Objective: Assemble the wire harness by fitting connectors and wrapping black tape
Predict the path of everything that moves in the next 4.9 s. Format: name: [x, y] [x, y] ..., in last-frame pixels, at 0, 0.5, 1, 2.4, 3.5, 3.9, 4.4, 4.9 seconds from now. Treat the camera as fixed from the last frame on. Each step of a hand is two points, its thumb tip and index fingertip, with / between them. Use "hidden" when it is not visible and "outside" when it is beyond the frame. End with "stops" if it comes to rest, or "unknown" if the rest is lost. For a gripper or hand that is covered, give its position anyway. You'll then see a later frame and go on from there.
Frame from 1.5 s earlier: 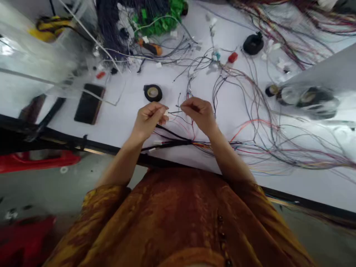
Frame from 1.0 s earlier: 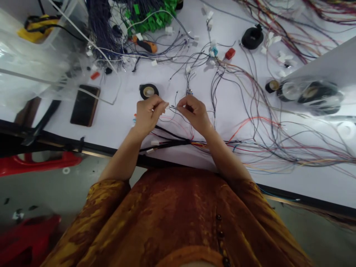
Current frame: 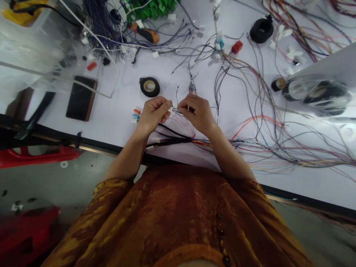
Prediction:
black tape roll: [150, 87] [150, 87] [150, 87] [185, 97] [189, 123] [199, 116] [204, 111] [211, 117]
left hand: [175, 100]/[169, 109] [176, 103]/[169, 112] [159, 109]/[155, 98] [167, 102]/[166, 104] [170, 98]/[167, 102] [170, 92]/[166, 94] [170, 97]/[168, 96] [190, 104]/[189, 109]
right hand: [178, 108]/[179, 112] [178, 109]/[179, 116] [190, 98]/[186, 104] [184, 88]/[181, 85] [182, 129]/[180, 114] [192, 115]/[193, 101] [205, 103]/[204, 100] [211, 111]/[210, 104]

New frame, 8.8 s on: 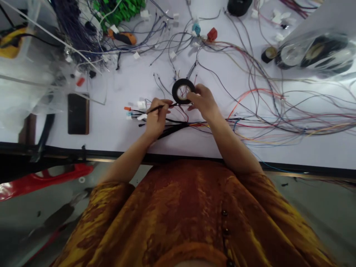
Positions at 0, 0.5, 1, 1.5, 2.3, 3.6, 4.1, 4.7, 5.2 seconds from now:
black tape roll: [184, 91] [188, 91] [175, 115] [183, 92] [201, 103] [230, 83] stops
left hand: [168, 104]/[167, 108] [176, 96]/[172, 101] [178, 91]/[171, 96] [188, 112]/[185, 115] [192, 101]/[191, 103] [176, 102]/[173, 107] [176, 102]/[173, 108] [179, 110]/[176, 111] [179, 112]/[175, 112]
right hand: [184, 92]/[188, 92] [191, 90]/[193, 86] [177, 127]/[173, 106] [189, 100]/[180, 85] [197, 111]/[193, 99] [179, 110]/[174, 105] [182, 109]/[181, 111] [179, 103]/[184, 106] [182, 106]/[186, 105]

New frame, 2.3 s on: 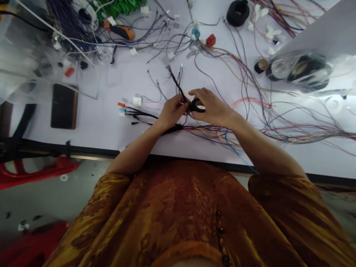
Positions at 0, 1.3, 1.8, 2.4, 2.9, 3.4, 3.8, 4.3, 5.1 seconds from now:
black tape roll: [197, 106] [226, 89] stops
left hand: [188, 104]/[187, 105] [172, 103]/[169, 107] [172, 103]/[168, 108] [175, 111]/[172, 112] [174, 113]/[170, 113] [174, 112]/[170, 112] [174, 112]/[171, 110] [174, 111]/[172, 104] [172, 112]/[172, 104]
right hand: [192, 114]/[189, 102] [174, 111]/[170, 106] [178, 110]/[177, 113] [175, 104]/[180, 108] [178, 107]/[182, 106] [179, 106]/[180, 105] [176, 105]/[179, 105] [176, 103]/[178, 101] [175, 103]/[180, 105]

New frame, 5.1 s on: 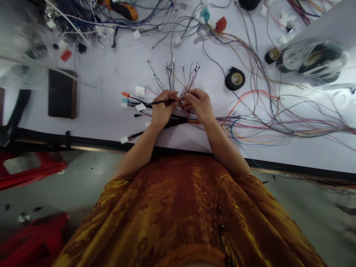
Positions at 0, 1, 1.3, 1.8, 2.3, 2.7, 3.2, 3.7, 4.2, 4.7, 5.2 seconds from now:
left hand: [177, 103]/[177, 94] [173, 84]/[171, 94] [146, 76]/[141, 83] [144, 94]/[138, 85] [140, 91]/[141, 85] [144, 100]/[139, 97] [152, 92]/[159, 102] [171, 101]/[180, 104] [173, 93]/[177, 100] [173, 92]/[177, 99] [171, 93]/[171, 105]
right hand: [182, 92]/[187, 95] [221, 94]/[230, 85] [186, 108]/[180, 108] [168, 96]/[161, 86] [164, 86]/[157, 88] [204, 124]/[201, 127] [211, 119]/[207, 115] [190, 104]/[187, 106] [197, 102]/[196, 108] [201, 100]/[200, 101] [186, 93]/[186, 95]

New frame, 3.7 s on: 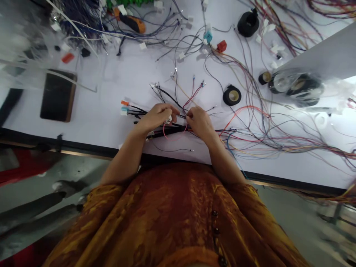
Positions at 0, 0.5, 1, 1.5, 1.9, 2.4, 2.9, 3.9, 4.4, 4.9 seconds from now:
left hand: [172, 112]/[180, 115] [175, 106]/[178, 111] [174, 104]/[178, 110] [172, 105]/[171, 115] [178, 111]/[179, 110] [177, 113]/[179, 111] [179, 108]/[179, 109] [180, 108]/[180, 109] [172, 94]/[171, 105] [164, 88]/[166, 96]
right hand: [189, 115]/[186, 117] [197, 114]/[195, 120] [201, 112]/[200, 113] [187, 105]/[187, 107] [186, 108]/[183, 106] [188, 114]/[187, 117] [182, 105]/[184, 104] [189, 97]/[191, 102] [192, 76]/[190, 80] [215, 99]/[213, 94]

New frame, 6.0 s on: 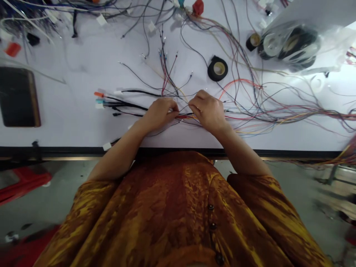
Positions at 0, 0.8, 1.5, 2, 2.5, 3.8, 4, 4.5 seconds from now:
multicolored wire harness with connectors: [178, 116] [176, 115] [174, 117] [172, 116] [170, 115] [164, 111] stops
left hand: [177, 113]/[178, 114] [175, 112]/[178, 111] [179, 111]/[171, 116] [172, 101]/[168, 109] [166, 98]/[167, 109] [104, 56]/[122, 67] [112, 66]/[114, 61] [107, 60]/[111, 61]
right hand: [192, 104]/[188, 106] [190, 113]/[188, 114] [199, 101]/[197, 100] [218, 86]/[216, 89] [161, 85]/[163, 95] [140, 57]/[147, 66] [138, 59]/[145, 67] [119, 77]/[134, 86]

